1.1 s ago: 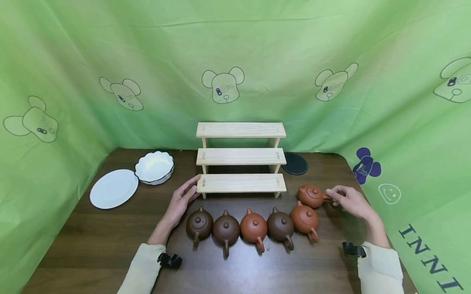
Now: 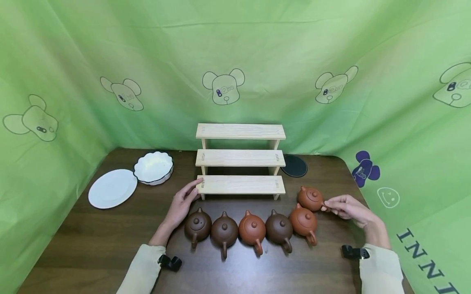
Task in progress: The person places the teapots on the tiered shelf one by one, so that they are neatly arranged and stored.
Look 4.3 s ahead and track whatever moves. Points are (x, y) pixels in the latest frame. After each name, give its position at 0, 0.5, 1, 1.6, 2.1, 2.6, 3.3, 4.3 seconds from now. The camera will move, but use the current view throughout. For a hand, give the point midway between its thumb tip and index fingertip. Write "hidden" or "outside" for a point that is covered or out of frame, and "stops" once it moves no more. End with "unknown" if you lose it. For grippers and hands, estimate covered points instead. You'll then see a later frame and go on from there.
reddish-brown clay teapot: (311, 199) (312, 190) (311, 178) (297, 172) (276, 165) (259, 148) (240, 133) (224, 125)
right hand: (330, 208) (331, 200) (329, 192) (313, 186) (290, 176) (269, 157) (245, 141) (225, 131)

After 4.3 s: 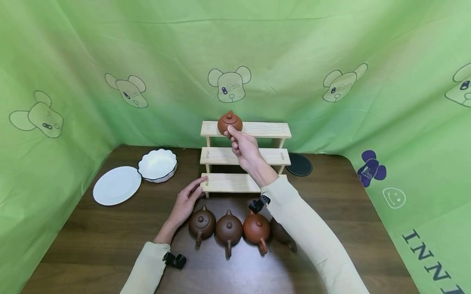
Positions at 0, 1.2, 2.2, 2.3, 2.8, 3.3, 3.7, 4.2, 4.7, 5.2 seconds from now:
right hand: (231, 129) (231, 128) (247, 134) (250, 136) (264, 150) (285, 169) (301, 189) (318, 210) (325, 226) (323, 239)

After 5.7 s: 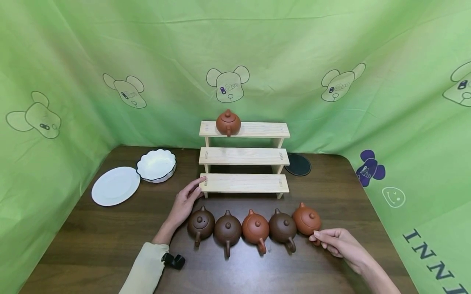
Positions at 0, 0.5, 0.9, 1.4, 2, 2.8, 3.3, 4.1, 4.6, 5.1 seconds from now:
reddish-brown clay teapot: (308, 221) (307, 221) (308, 220) (309, 216) (313, 207) (306, 194) (299, 184) (287, 162) (283, 150) (276, 136)
right hand: (317, 240) (319, 239) (318, 238) (319, 233) (322, 223) (315, 208) (308, 197) (295, 172) (289, 160) (281, 146)

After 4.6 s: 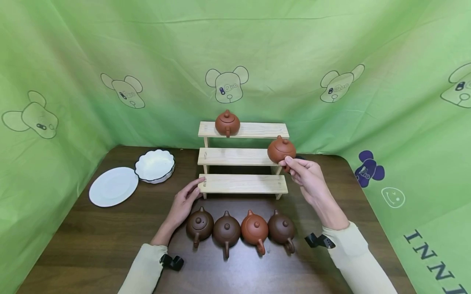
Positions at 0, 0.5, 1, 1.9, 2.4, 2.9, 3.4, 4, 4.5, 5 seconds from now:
reddish-brown clay teapot: (282, 151) (275, 137) (268, 130) (264, 124) stops
right hand: (288, 161) (280, 146) (270, 137) (265, 130) (268, 130) (274, 133) (285, 145) (289, 161) (289, 175) (295, 195)

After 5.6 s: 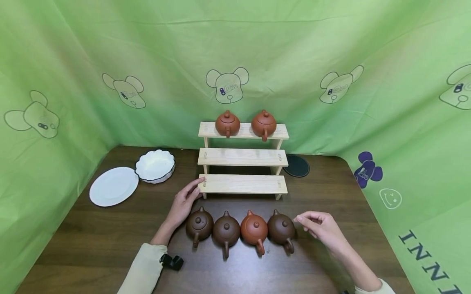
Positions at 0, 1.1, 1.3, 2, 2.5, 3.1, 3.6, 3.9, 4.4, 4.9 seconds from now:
dark brown clay teapot: (281, 228) (281, 228) (281, 228) (281, 228) (287, 221) (290, 208) (281, 196) (274, 189) (261, 176) (246, 170)
right hand: (300, 220) (293, 252) (291, 252) (292, 252) (295, 243) (295, 229) (285, 216) (277, 207) (262, 193) (246, 185)

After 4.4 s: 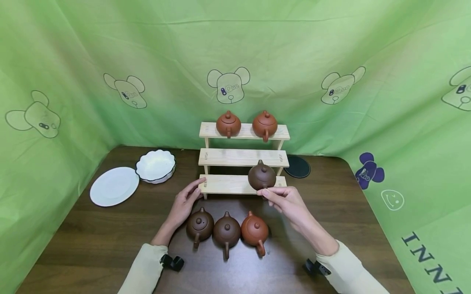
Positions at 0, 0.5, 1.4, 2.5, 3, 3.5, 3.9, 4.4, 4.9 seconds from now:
dark brown clay teapot: (262, 176) (247, 170) (234, 154) (225, 152) stops
right hand: (263, 194) (247, 186) (231, 166) (222, 166) (223, 167) (228, 169) (234, 170) (250, 179) (263, 194)

